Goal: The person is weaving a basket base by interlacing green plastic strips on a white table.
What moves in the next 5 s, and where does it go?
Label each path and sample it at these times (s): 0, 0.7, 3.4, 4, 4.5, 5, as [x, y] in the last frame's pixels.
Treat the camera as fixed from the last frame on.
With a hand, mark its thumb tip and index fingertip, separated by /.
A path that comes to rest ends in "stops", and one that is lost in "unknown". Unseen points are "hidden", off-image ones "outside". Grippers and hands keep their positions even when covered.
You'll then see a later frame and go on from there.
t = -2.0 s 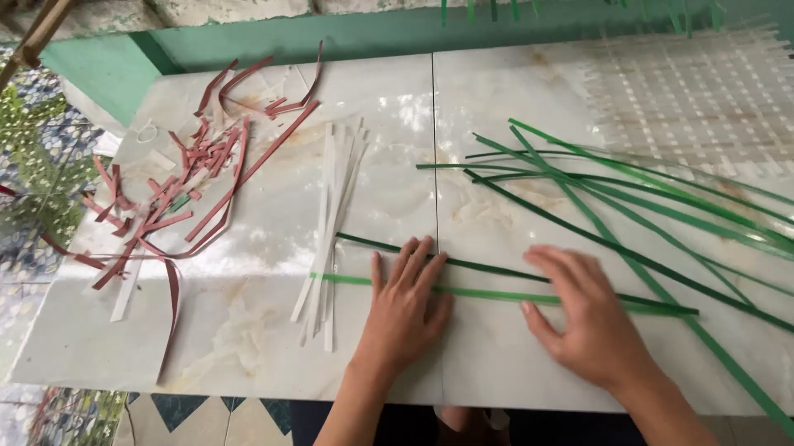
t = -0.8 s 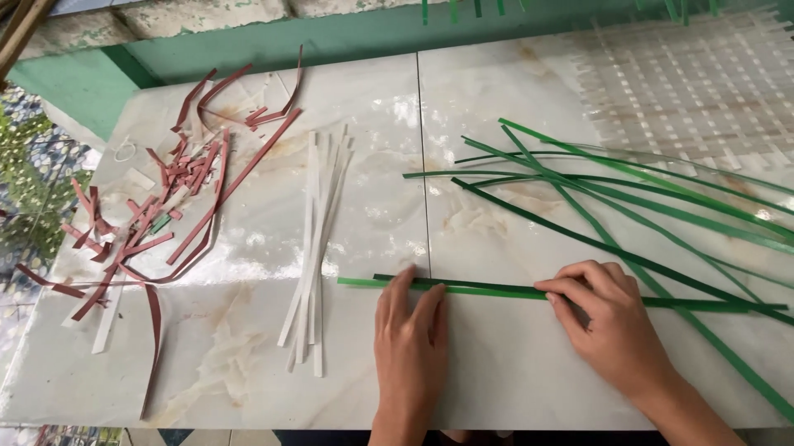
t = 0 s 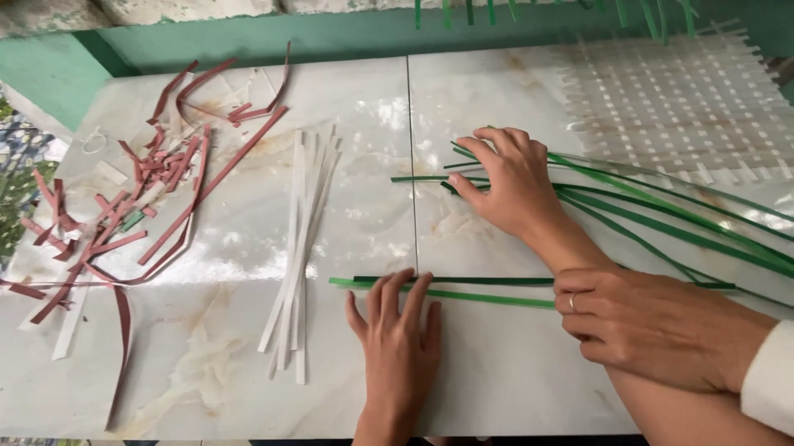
dark green plastic strip: [540, 281] [540, 281] [540, 281] [540, 281] [553, 307] [539, 289]
medium green plastic strip: [608, 223] [607, 224] [600, 224] [600, 224] [690, 322] [641, 304]
long dark green plastic strip: [602, 264] [613, 267] [580, 332] [580, 332] [611, 303] [604, 297]
curved green plastic strip: hidden hidden [508, 270] [508, 270] [529, 250] [527, 250]
wavy green plastic strip: hidden hidden [613, 236] [613, 236] [645, 299] [614, 279]
left hand: [432, 305]/[428, 277] [435, 224]/[431, 199] unknown
right hand: [453, 178]/[459, 144] [519, 212]/[526, 185] unknown

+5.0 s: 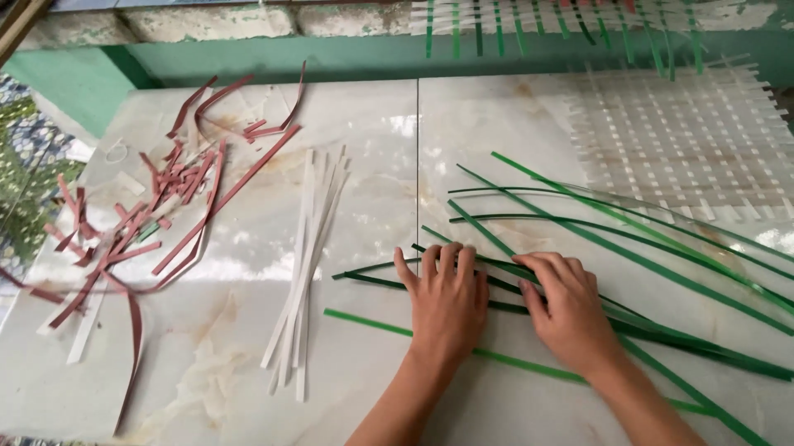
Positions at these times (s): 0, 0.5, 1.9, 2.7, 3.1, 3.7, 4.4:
medium green plastic strip: [602, 328] [577, 296] [570, 299] [581, 316] [587, 298] [575, 300] [555, 301]
long dark green plastic strip: [595, 316] [574, 305] [562, 299] [569, 313] [566, 299] [564, 289] [566, 301]
curved green plastic strip: [521, 266] [503, 264] [562, 240] stops
wavy green plastic strip: [583, 304] hidden [536, 282] [534, 292] [558, 292] [546, 285] [547, 291]
left hand: [482, 276]/[473, 263] [471, 263]/[476, 255] [501, 301]/[499, 268] [497, 299]/[496, 300] [492, 299]/[503, 290] [489, 295]/[498, 279] [497, 297]/[500, 282]
right hand: [523, 280]/[515, 259] [521, 270]/[512, 259] [548, 300]/[540, 270] [532, 294]/[544, 295] [534, 285]/[541, 289] [540, 288]/[527, 270] [538, 283]/[537, 283]

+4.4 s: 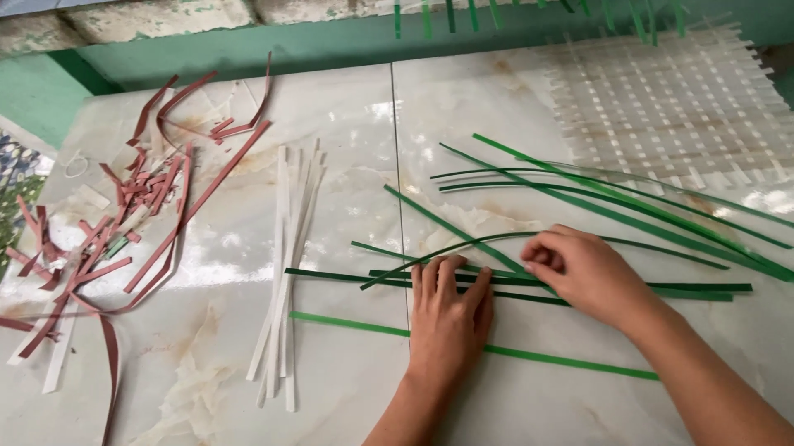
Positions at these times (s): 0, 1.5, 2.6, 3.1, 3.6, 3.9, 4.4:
light green plastic strip: [496, 351] [496, 351] [496, 351] [496, 351] [493, 337] [499, 330] [444, 286]
dark green plastic strip: [502, 295] [492, 288] [503, 302] [498, 302] [472, 299] stops
wavy green plastic strip: [533, 280] [526, 246] stops
left hand: [485, 285]/[488, 269] [481, 284]/[488, 275] [483, 290]/[485, 289] [500, 294]/[483, 278] [483, 285]/[479, 276] [485, 294]/[484, 294] [448, 292]/[447, 316]
right hand: [527, 265]/[526, 266] [542, 289]/[530, 280] [532, 280]/[524, 261] [515, 301]/[524, 239] [510, 348]/[516, 337] [519, 336]/[521, 336] [468, 323]/[471, 333]

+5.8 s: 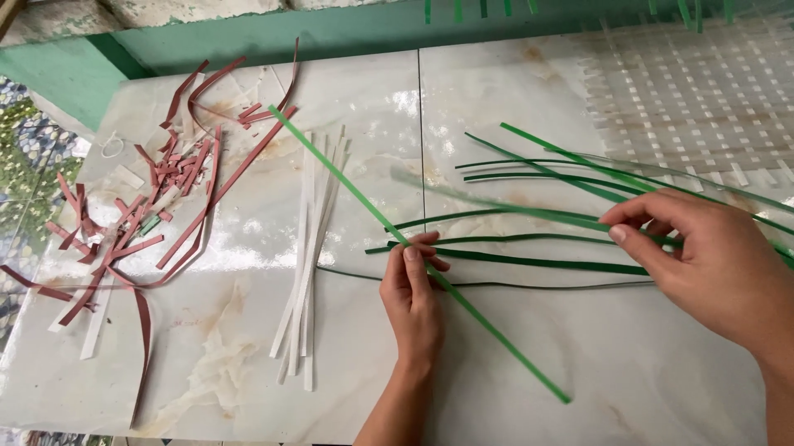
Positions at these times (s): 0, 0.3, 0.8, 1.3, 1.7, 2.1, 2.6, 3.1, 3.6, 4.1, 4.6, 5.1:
light green plastic strip: [416, 251] [436, 258] [475, 259] [473, 259] [448, 251] [440, 198] [453, 182] [502, 174] [486, 183] [472, 187] [454, 201] [454, 204]
medium green plastic strip: [595, 223] [548, 226] [487, 238] [475, 256] [448, 250] [446, 197] [457, 181] [509, 173] [492, 183] [479, 187] [457, 198] [455, 200]
left hand: [411, 252]/[436, 264] [438, 257]/[453, 286] [480, 267]/[475, 289] [478, 266]/[471, 286] [448, 251]/[450, 272] [440, 194]/[454, 202] [463, 182]/[462, 173] [513, 182]/[519, 172] [500, 198]/[500, 173] [482, 191]/[480, 166] [444, 173]/[450, 154] [445, 175]/[452, 157]
right hand: [622, 229]/[608, 225] [558, 235]/[555, 238] [488, 241]/[495, 260] [491, 254]/[481, 260] [499, 334]/[488, 347] [500, 301]/[476, 309] [495, 281]/[476, 290] [522, 249]/[506, 262] [513, 272]/[512, 292] [504, 260]/[504, 285] [507, 290]/[512, 318] [506, 294]/[509, 322]

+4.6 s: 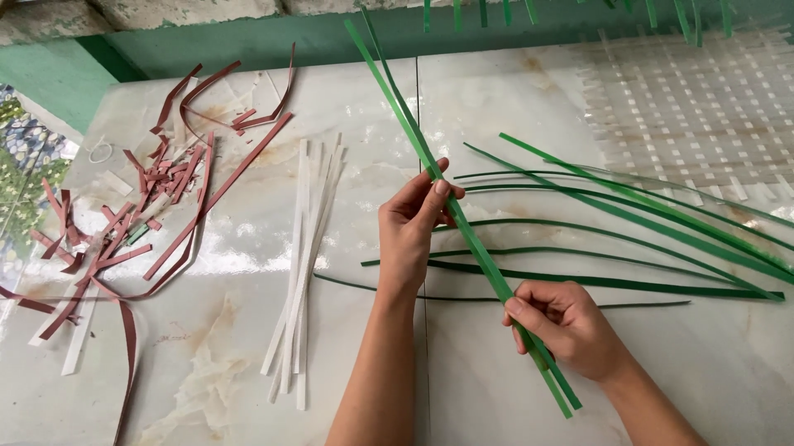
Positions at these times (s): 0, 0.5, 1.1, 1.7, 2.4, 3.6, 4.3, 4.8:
light green plastic strip: [454, 213] [455, 216] [452, 217] [447, 220] [446, 211] [450, 195] [420, 200] [385, 224]
dark green plastic strip: [494, 299] [494, 299] [494, 299] [494, 299] [494, 299] [494, 299] [494, 299] [598, 269]
medium green plastic strip: [458, 211] [456, 212] [454, 214] [449, 219] [447, 211] [463, 195] [433, 200] [380, 224]
left hand: [445, 184]/[450, 164] [445, 186]/[452, 168] [443, 186]/[445, 183] [433, 181]/[422, 187] [433, 180]/[425, 184] [485, 211]/[470, 240] [448, 208]/[442, 226] [406, 230]/[399, 244]
right hand: [509, 304]/[513, 333] [507, 308]/[510, 337] [505, 308]/[502, 333] [504, 298]/[485, 312] [505, 294]/[488, 320] [504, 270]/[492, 297] [511, 289]/[499, 287] [623, 285]/[618, 281]

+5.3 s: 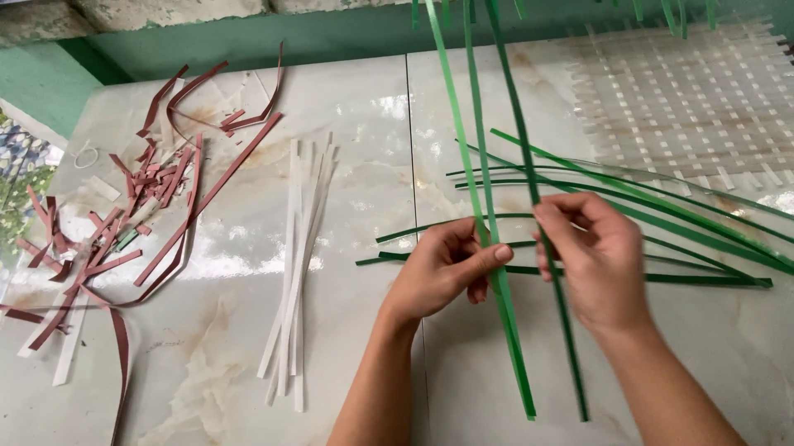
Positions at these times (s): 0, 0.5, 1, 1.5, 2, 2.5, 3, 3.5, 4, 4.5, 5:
light green plastic strip: [480, 223] [492, 220] [417, 180] [409, 178] [409, 180] [409, 179] [410, 182] [415, 181] [433, 182] [381, 175] [374, 186]
dark green plastic strip: [537, 211] [515, 214] [436, 181] [434, 179] [435, 181] [433, 180] [433, 182] [432, 184] [446, 182] [395, 175] [382, 186]
medium green plastic strip: [493, 223] [505, 220] [429, 181] [424, 179] [423, 180] [424, 179] [425, 182] [426, 183] [442, 182] [391, 175] [384, 185]
long dark green plastic strip: [577, 274] [577, 274] [577, 274] [577, 274] [577, 274] [577, 274] [577, 274] [577, 274] [577, 274] [575, 275] [592, 254]
left hand: [507, 252]/[479, 264] [518, 259]/[505, 268] [460, 212]/[455, 227] [447, 206]/[451, 206] [446, 209]/[450, 200] [446, 210]/[448, 197] [446, 210]/[447, 203] [453, 211]/[455, 193] [461, 210]/[477, 211] [407, 198]/[427, 201] [397, 209]/[421, 211]
right hand: [539, 212]/[536, 212] [518, 199]/[515, 204] [495, 282]/[489, 295] [491, 288]/[483, 304] [490, 287]/[484, 306] [487, 295]/[483, 308] [484, 299]/[482, 312] [484, 305]/[488, 326] [479, 301]/[489, 324] [538, 277]/[530, 260] [584, 255]/[580, 249]

